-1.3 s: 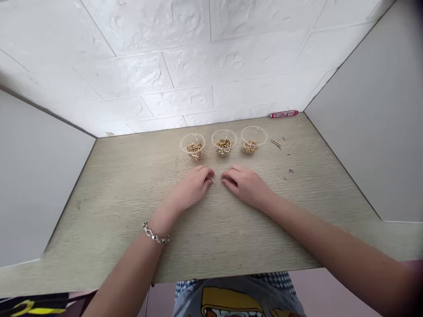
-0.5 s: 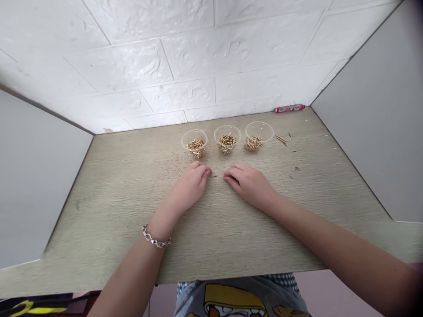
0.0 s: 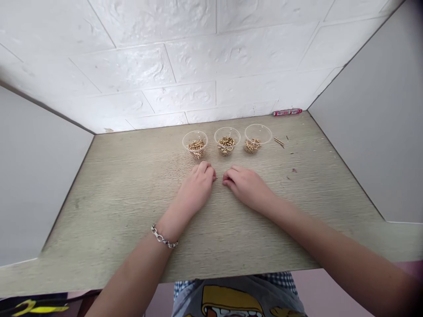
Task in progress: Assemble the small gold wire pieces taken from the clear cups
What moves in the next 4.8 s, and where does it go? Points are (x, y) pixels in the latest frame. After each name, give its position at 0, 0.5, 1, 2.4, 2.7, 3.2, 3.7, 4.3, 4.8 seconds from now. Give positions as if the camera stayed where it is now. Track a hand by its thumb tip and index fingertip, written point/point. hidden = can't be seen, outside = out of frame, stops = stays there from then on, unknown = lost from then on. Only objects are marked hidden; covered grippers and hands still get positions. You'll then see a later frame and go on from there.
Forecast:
small gold wire pin: (216, 179) (219, 170) (225, 174) (229, 179) (232, 183) (231, 184) (224, 153) (210, 92) (231, 116)
small gold tube piece: hidden hidden hidden (233, 179) (237, 180) (239, 182) (236, 144) (230, 73) (252, 87)
left hand: (214, 177)/(214, 179) (220, 168)/(221, 174) (229, 172)/(230, 177) (228, 176)/(228, 181) (230, 178)/(231, 190) (231, 174)/(231, 192) (205, 159)/(227, 165) (307, 207)/(300, 184) (231, 125)/(235, 140)
right hand: (225, 181)/(225, 183) (235, 176)/(235, 180) (235, 177)/(235, 178) (236, 178)/(234, 180) (238, 177)/(237, 182) (244, 177)/(238, 184) (249, 162)/(246, 172) (249, 55)/(217, 85) (257, 71)/(254, 97)

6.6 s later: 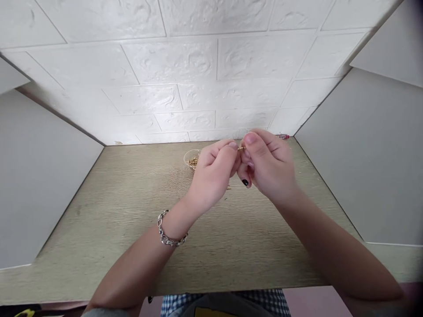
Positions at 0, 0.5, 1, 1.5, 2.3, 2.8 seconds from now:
small gold tube piece: (241, 148) (242, 147) (243, 147) (248, 150) (251, 152) (258, 157)
left hand: (237, 145)/(227, 166) (236, 145)/(224, 165) (236, 145)/(226, 166) (242, 145)/(237, 174) (241, 157)/(237, 178) (247, 163)/(243, 184)
right hand: (246, 131)/(252, 159) (248, 130)/(250, 159) (247, 131)/(251, 159) (252, 133)/(254, 162) (254, 133)/(254, 165) (259, 138)/(260, 169)

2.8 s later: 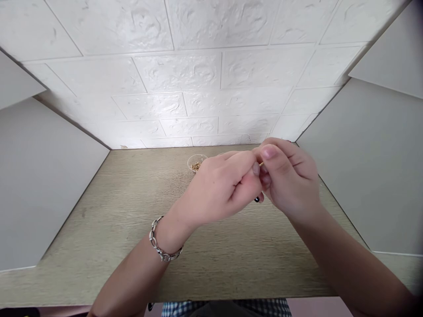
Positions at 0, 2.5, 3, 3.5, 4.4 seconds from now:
left hand: (251, 170)/(247, 190) (203, 162)/(201, 166) (200, 164)/(198, 169) (233, 167)/(228, 170) (251, 161)/(254, 177)

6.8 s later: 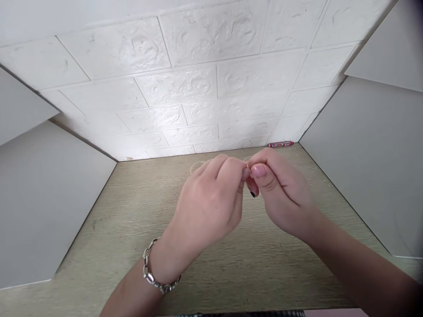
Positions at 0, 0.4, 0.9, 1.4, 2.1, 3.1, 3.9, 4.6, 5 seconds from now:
small gold wire pin: hidden (246, 169) (244, 169) (247, 170) (247, 172) (252, 177) (249, 175) (243, 169) hidden
left hand: (236, 175)/(241, 184) (240, 168)/(242, 182) (240, 166)/(242, 181) (245, 168)/(245, 185) (244, 169)/(245, 185) (243, 173)/(246, 189) (245, 168)/(239, 194) (242, 163)/(236, 187) (243, 166)/(236, 187)
right hand: (253, 169)/(250, 184) (250, 172)/(249, 171) (252, 170)/(249, 163) (255, 171)/(253, 165) (253, 171)/(250, 167) (252, 180)/(249, 176) (254, 176)/(250, 174) (248, 162)/(252, 181) (248, 162)/(252, 182)

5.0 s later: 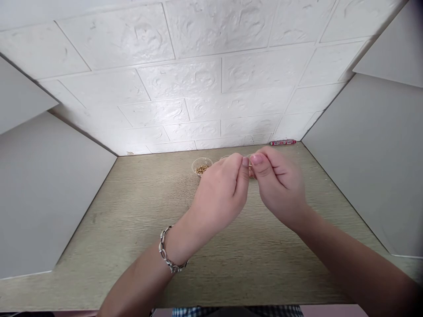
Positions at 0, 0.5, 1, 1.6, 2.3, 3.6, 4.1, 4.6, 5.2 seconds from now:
left hand: (248, 160)/(240, 182) (248, 160)/(238, 183) (248, 160)/(238, 183) (233, 157)/(225, 180) (235, 189)/(234, 195) (230, 188)/(229, 205) (231, 189)/(227, 204) stops
right hand: (253, 156)/(257, 177) (252, 155)/(256, 178) (252, 156)/(258, 180) (270, 154)/(265, 176) (252, 178)/(244, 183) (237, 185)/(237, 194) (233, 188)/(230, 194) stops

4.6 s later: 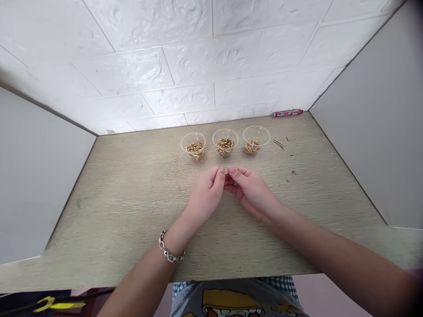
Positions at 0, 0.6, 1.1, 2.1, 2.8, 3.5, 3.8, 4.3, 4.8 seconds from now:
small gold wire pin: (225, 171) (223, 170) (220, 167) (213, 165) (211, 164) (209, 163) (214, 165) hidden hidden
left hand: (224, 169)/(221, 185) (222, 168)/(219, 183) (220, 165)/(220, 177) (213, 165)/(211, 175) (210, 163)/(208, 175) (208, 162)/(209, 174) (213, 161)/(212, 177) (225, 170)/(221, 187) (225, 171)/(220, 190)
right hand: (228, 167)/(226, 175) (226, 168)/(224, 175) (229, 173)/(224, 176) (232, 171)/(231, 173) (231, 170)/(234, 172) (230, 170)/(228, 172) (234, 168)/(230, 170) (231, 173)/(234, 184) (228, 173)/(232, 186)

